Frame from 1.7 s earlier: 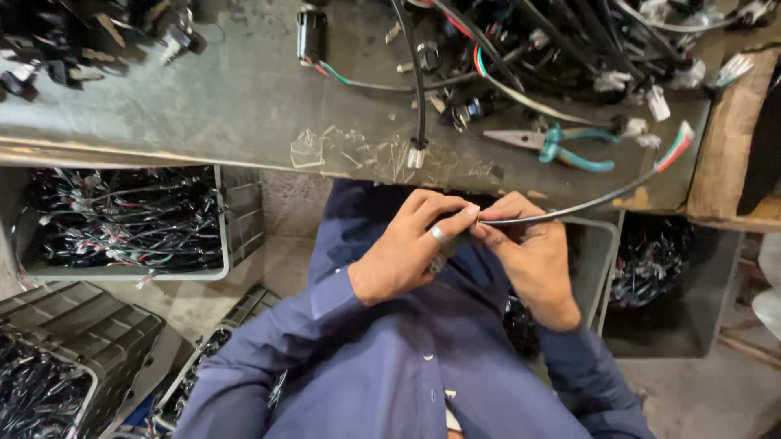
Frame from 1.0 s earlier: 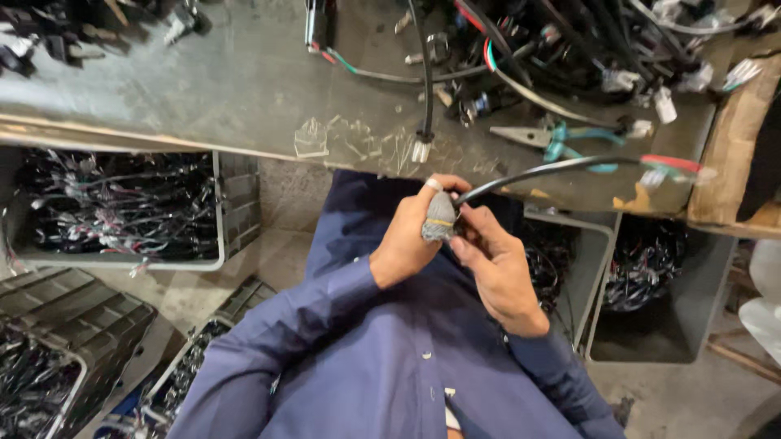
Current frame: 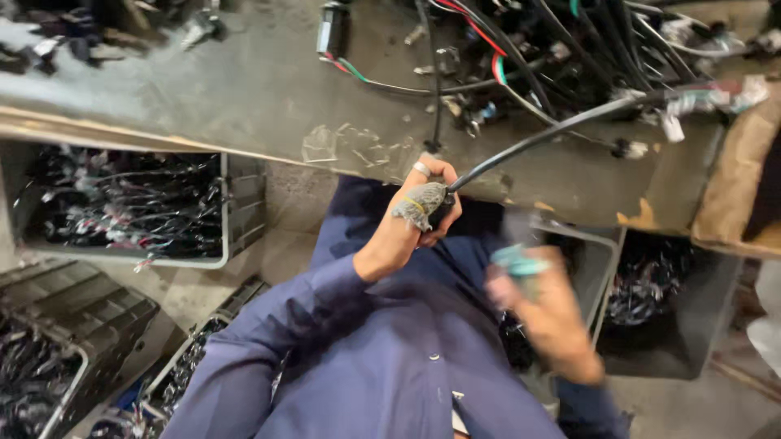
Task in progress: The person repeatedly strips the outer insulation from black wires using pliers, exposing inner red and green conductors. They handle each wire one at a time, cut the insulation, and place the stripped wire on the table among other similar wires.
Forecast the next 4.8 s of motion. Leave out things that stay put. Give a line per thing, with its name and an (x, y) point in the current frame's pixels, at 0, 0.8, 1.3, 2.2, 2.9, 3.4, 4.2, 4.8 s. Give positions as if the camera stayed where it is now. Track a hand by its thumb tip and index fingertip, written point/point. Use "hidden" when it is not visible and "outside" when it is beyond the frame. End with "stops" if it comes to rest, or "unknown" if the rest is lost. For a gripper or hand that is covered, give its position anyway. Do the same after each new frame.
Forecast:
teal-handled needle-nose pliers: (517, 259) (496, 246) (486, 237) (481, 248) (540, 180) (610, 137) stops
black cable with key switch: (525, 144) (504, 171) (502, 168) (519, 185) hidden hidden hidden hidden
black cable with key switch: (428, 29) (428, 29) (428, 29) (428, 29) (428, 29) (493, 102) (622, 248) (587, 182)
left hand: (444, 191)/(451, 187) (450, 241)/(459, 206) (446, 237)/(443, 216) (456, 252)/(466, 218) (290, 47)/outside unknown
right hand: (496, 274)/(507, 255) (505, 268)/(500, 223) (496, 256)/(485, 229) (475, 255)/(474, 232) (539, 214)/(560, 178) (521, 207)/(516, 182) (734, 222)/(670, 221) (523, 213)/(519, 200)

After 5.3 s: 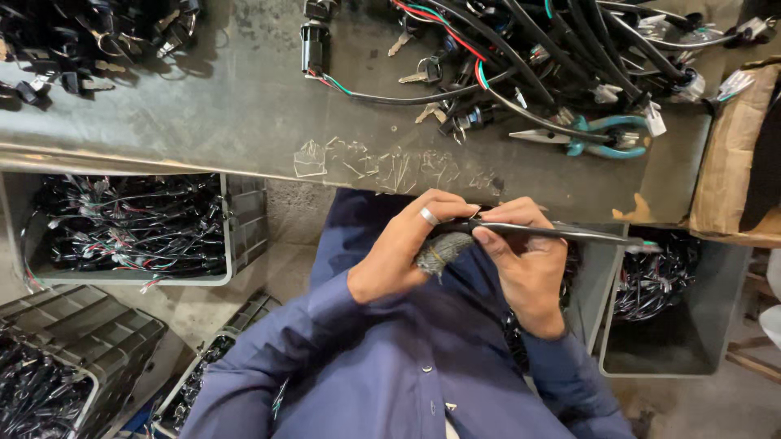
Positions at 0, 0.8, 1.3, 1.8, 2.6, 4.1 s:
teal-handled needle-nose pliers: (576, 138) (576, 138) (576, 138) (576, 138) (584, 161) (470, 239)
black cable with key switch: (543, 232) (548, 182) (558, 200) (547, 221) (492, 97) (479, 173)
left hand: (463, 247)/(473, 210) (451, 212)/(452, 187) (471, 240)/(474, 210) (463, 224)/(450, 198) (409, 171)/(413, 169) (438, 239)/(433, 220)
right hand: (481, 236)/(492, 227) (470, 250)/(464, 217) (472, 256)/(469, 234) (510, 233)/(544, 189) (570, 179)/(612, 167) (487, 255)/(476, 228)

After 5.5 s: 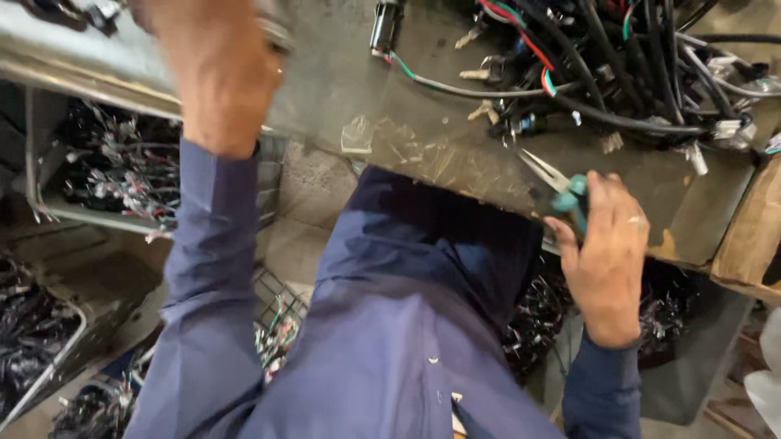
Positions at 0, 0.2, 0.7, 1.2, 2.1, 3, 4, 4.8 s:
teal-handled needle-nose pliers: (569, 193) (589, 184) (636, 161) (636, 161) (636, 161) (636, 161) (636, 161) (625, 170)
black cable with key switch: (458, 91) (451, 94) (522, 196) (575, 199) (595, 235) (588, 231) (557, 197) (581, 150)
left hand: (297, 52)/(294, 22) (358, 68)/(387, 47) (441, 210)/(446, 177) (478, 261)/(485, 240) (503, 273)/(510, 254) (493, 246)/(517, 212) (494, 232)/(504, 195) (498, 202)/(503, 194)
right hand: (554, 228)/(590, 194) (587, 202)/(608, 172) (681, 147)/(652, 159) (764, 132)/(735, 127) (574, 236)/(548, 231) (522, 235)/(542, 216) (482, 255)/(489, 220) (597, 189)/(647, 171)

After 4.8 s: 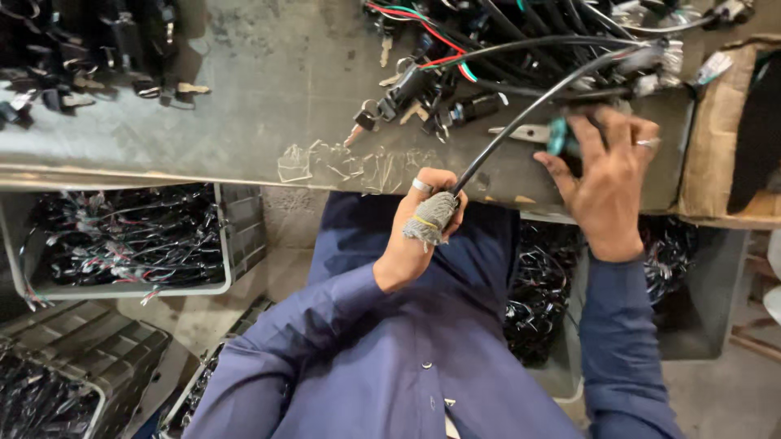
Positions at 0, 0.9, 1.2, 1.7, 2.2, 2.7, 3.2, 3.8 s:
teal-handled needle-nose pliers: (556, 137) (492, 230) (475, 234) (473, 235) (465, 241) (465, 246) (500, 156) (532, 123)
black cable with key switch: (512, 126) (530, 201) (488, 160) (481, 164) (484, 158) (500, 187) hidden hidden
black cable with key switch: (506, 46) (506, 46) (506, 46) (506, 46) (506, 46) (506, 46) (506, 46) (536, 197)
left hand: (449, 193)/(453, 184) (451, 249)/(461, 208) (437, 243)/(438, 209) (435, 237)/(430, 217) (409, 233)/(412, 200) (437, 270)/(452, 229) (318, 103)/(321, 52) (459, 248)/(464, 228)
right hand: (541, 159)/(582, 132) (497, 245)/(487, 205) (494, 257)/(479, 219) (482, 251)/(471, 222) (467, 259)/(469, 236) (446, 244)/(439, 230) (520, 185)/(527, 143) (696, 116)/(653, 151)

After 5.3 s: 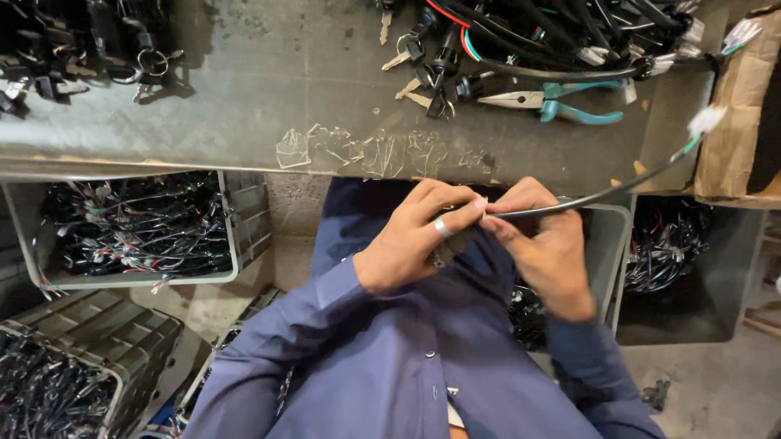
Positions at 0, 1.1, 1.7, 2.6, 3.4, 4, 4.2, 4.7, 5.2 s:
teal-handled needle-nose pliers: (548, 101) (548, 101) (594, 176) (494, 230) (470, 226) (465, 238) (473, 233) (520, 136) (542, 106)
black cable with key switch: (561, 207) (595, 177) (531, 95) (486, 129) (477, 138) (478, 145) (523, 175) hidden hidden
black cable with key switch: (519, 71) (519, 71) (519, 71) (519, 71) (519, 71) (519, 71) (519, 71) (519, 71) (533, 115)
left hand: (469, 232)/(483, 202) (485, 212)/(489, 189) (433, 162)/(446, 163) (447, 239)/(451, 198) (419, 227)/(418, 197) (437, 232)/(433, 196) (443, 260)/(460, 214) (305, 95)/(298, 32) unknown
right hand: (481, 215)/(488, 207) (480, 223)/(474, 207) (543, 191)/(581, 179) (508, 254)/(493, 204) (475, 239)/(476, 221) (461, 244)/(464, 227) (457, 227)/(446, 214) (523, 172)/(540, 131) (579, 137)/(568, 90)

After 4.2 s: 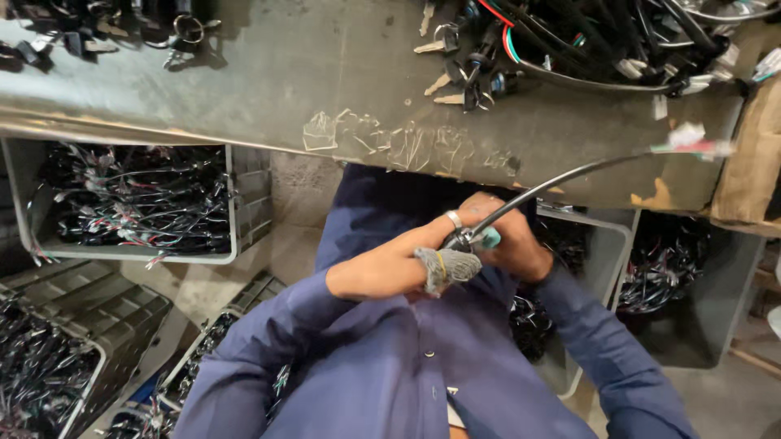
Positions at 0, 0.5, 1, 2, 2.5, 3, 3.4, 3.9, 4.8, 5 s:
teal-handled needle-nose pliers: (488, 238) (548, 144) (586, 114) stops
black cable with key switch: (555, 77) (555, 77) (567, 123) (590, 217) (525, 202) (553, 199) (562, 197) (596, 235) (575, 226) (573, 232)
left hand: (459, 262)/(478, 217) (337, 84)/(337, 18) unknown
right hand: (471, 230)/(461, 216) (545, 181)/(567, 140) (615, 148)/(607, 101) outside (723, 182)/(669, 194) (713, 159)/(636, 165) (710, 172)/(636, 142) (672, 236)/(608, 237) (505, 232)/(532, 213) (505, 232)/(538, 196)

